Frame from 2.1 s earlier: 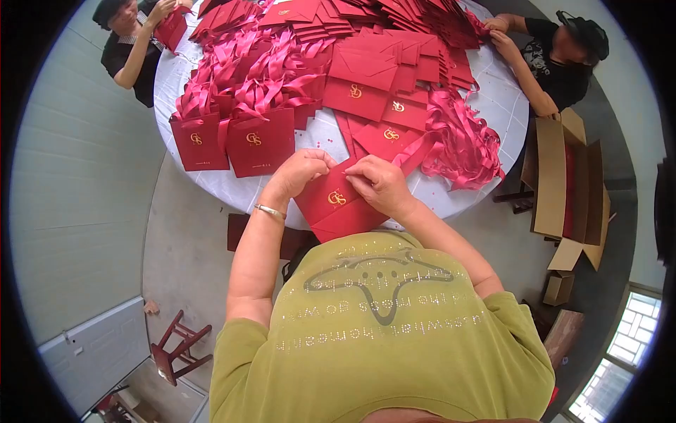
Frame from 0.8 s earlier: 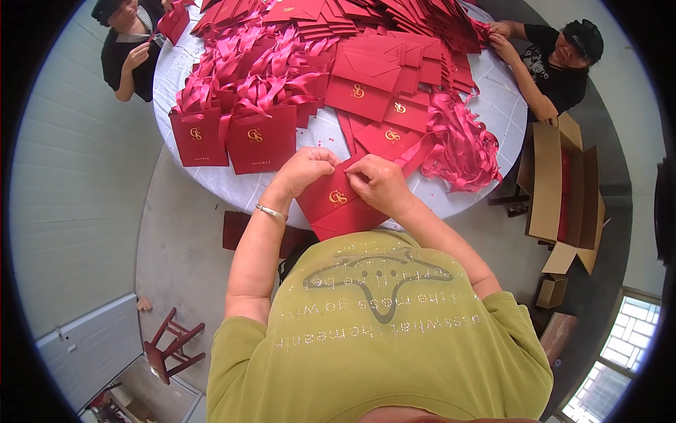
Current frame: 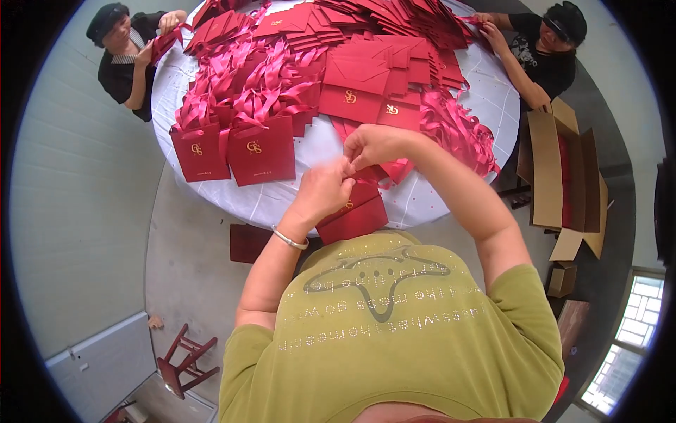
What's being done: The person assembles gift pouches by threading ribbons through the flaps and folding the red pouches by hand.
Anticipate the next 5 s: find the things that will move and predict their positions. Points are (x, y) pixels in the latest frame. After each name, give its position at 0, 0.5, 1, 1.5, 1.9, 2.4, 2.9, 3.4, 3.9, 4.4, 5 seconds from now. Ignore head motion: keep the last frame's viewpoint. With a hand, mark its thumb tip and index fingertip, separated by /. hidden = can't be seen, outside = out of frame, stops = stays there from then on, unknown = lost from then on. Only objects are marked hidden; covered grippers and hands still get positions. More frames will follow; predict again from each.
pink satin ribbon: (396, 172) (391, 179) (384, 181) (389, 172) (379, 162) (338, 157) (338, 168) (338, 165) (333, 169) (336, 169) (327, 163)
left hand: (351, 178)/(348, 173) (350, 181)/(345, 175) (344, 179)/(341, 171) (347, 177)/(348, 170) (339, 174)/(341, 172) (333, 169)/(335, 154) (324, 179)/(326, 172) (314, 190)/(320, 187) (315, 188)/(316, 191) (314, 187)/(318, 188) (316, 186)/(321, 187)
right hand: (352, 167)/(348, 162) (350, 178)/(344, 170) (376, 138)/(386, 144) (408, 150)/(399, 152) (423, 118)/(412, 114) (337, 148)/(323, 142) (345, 171)/(340, 166) (348, 168)/(341, 160) (334, 193)/(332, 186) (328, 195)/(330, 191) (327, 187)/(332, 187)

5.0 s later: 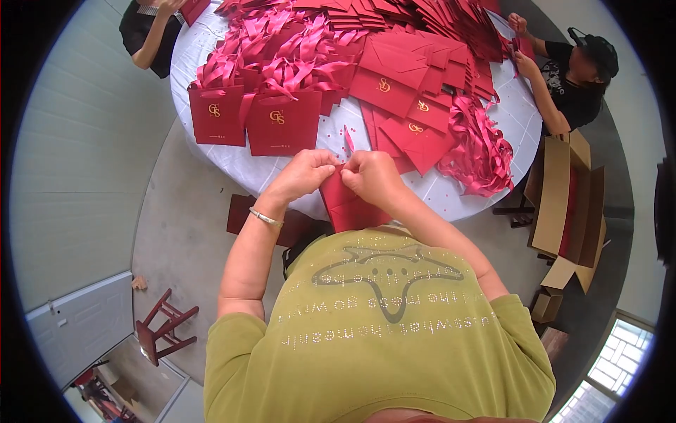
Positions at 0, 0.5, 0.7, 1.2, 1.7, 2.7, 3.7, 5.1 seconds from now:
pink satin ribbon: (351, 147) (359, 152) (360, 152) (360, 152) (352, 144) (376, 194) (359, 172) (352, 169)
right hand: (346, 171)/(352, 172) (349, 180)/(354, 179) (349, 181)/(355, 180) (349, 179)/(354, 179) (343, 174)/(348, 172) (341, 171)/(333, 168) (353, 129)/(357, 138) (340, 132)/(346, 138)

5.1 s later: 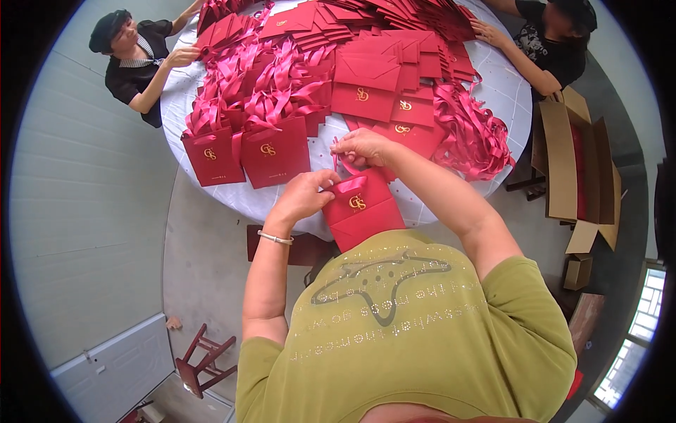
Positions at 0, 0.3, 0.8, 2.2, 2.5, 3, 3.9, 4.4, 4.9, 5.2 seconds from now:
red paper gift bag with gold logo: (361, 209) (365, 210) (365, 206) (356, 196) stops
pink satin ribbon: (348, 183) (350, 187) (346, 182) (343, 144) stops
pink satin ribbon: hidden hidden hidden hidden (440, 153) (436, 159) (385, 183) (395, 207) (402, 195) (403, 197)
left hand: (332, 196)/(335, 183) (339, 198)/(347, 181) (333, 198)/(341, 185) (345, 178)/(335, 165) (379, 174)/(373, 167) (406, 167)/(407, 172) (391, 160)/(392, 164) (402, 192)/(405, 195) (387, 194)/(385, 191) (342, 171)/(337, 162)
right hand: (330, 149)/(337, 153) (330, 145)/(338, 149) (361, 139)/(366, 140) (444, 137)/(453, 146) (444, 136)/(450, 143) (434, 144)/(437, 154) (391, 202)/(395, 204) (379, 160)/(377, 166) (397, 146)/(393, 150) (385, 162)/(388, 163)

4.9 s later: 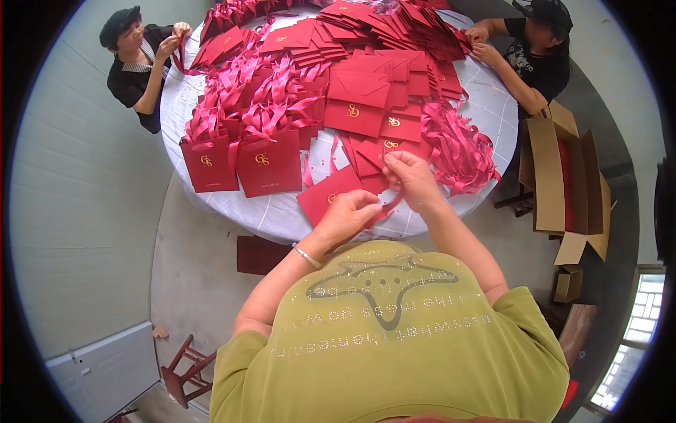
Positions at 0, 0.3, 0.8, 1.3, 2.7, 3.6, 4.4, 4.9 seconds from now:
red paper gift bag with gold logo: (338, 204) (341, 208) (345, 211) (345, 213) (350, 215) stops
pink satin ribbon: (334, 157) (333, 155) (340, 157) (340, 159) (322, 166) (325, 166) (327, 162) (329, 162)
pink satin ribbon: (390, 206) (391, 208) (367, 185) (371, 187) (385, 208) (377, 192) (366, 185) (339, 157)
left hand: (375, 205)/(374, 203) (333, 183)/(329, 175) (343, 183)/(342, 185) (343, 183)/(345, 184) (349, 184)/(351, 184) (357, 187)/(352, 187) (354, 186)/(354, 184) (357, 185)/(359, 185)
right hand: (386, 160)/(382, 163) (374, 175)/(377, 176) (355, 184)/(355, 180) (357, 185)/(358, 181) (352, 188)/(354, 180) (348, 159)/(347, 152) (382, 190)/(385, 181) (348, 169)/(344, 164)

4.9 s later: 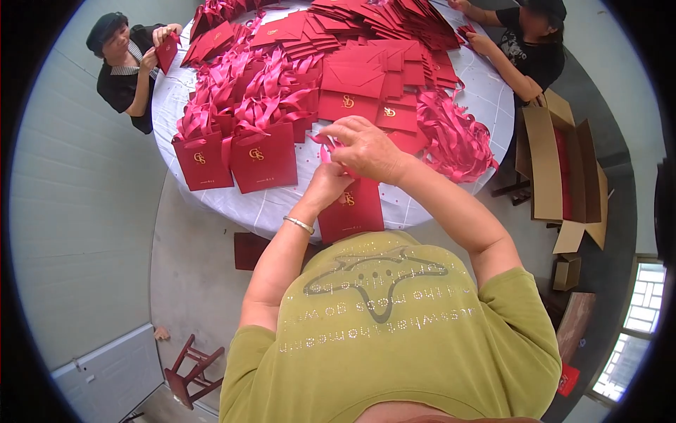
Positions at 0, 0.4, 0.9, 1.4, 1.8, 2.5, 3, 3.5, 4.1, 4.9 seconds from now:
pink satin ribbon: (335, 149) (343, 156) (341, 152) (340, 154) (336, 155) (335, 157) (334, 157) (334, 155) (337, 154) (348, 210)
left hand: (353, 177)/(356, 177) (353, 176)/(352, 177) (338, 175)/(335, 165) (319, 185)/(320, 178) (318, 186)/(318, 177) (319, 183)/(323, 186) (318, 184)/(321, 187) (319, 184)/(322, 189) (320, 182)/(324, 187) (324, 202)/(324, 192)
right hand: (344, 161)/(340, 156) (350, 152)/(344, 146) (347, 133)/(345, 125) (351, 148)/(345, 137) (340, 176)/(338, 170) (335, 193)/(337, 190) (329, 194)/(335, 191) (327, 190)/(334, 188) (323, 188)/(328, 186) (328, 188)/(324, 185)

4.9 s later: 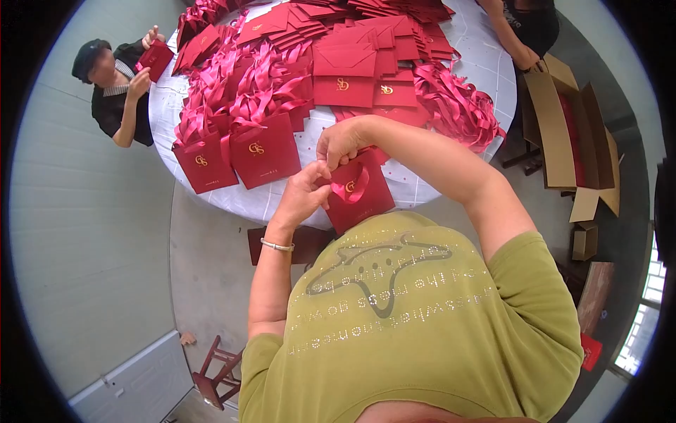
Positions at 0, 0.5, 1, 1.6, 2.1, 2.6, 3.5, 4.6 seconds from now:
red paper gift bag with gold logo: (357, 194) (357, 194) (357, 193) (360, 192) (354, 189) (356, 192) (358, 191) (265, 173)
pink satin ribbon: hidden hidden hidden (350, 145) (341, 145) (328, 145) (317, 150) (253, 130)
pink satin ribbon: (355, 194) (356, 193) (337, 172) (332, 165) (332, 165) (330, 166) (327, 161) (255, 146)
left hand: (330, 188)/(328, 178) (334, 194)/(337, 184) (327, 173)/(323, 168) (336, 181)/(323, 166) (323, 183)/(313, 172) (328, 178)/(311, 171) (330, 176)/(320, 170) (246, 176)/(220, 175)
right hand: (332, 173)/(328, 172) (328, 176)/(321, 169) (325, 169)/(322, 163) (322, 121)/(321, 116) (352, 130)/(357, 126) (336, 151)/(341, 148) (326, 152)/(334, 145) (276, 142)/(279, 125)

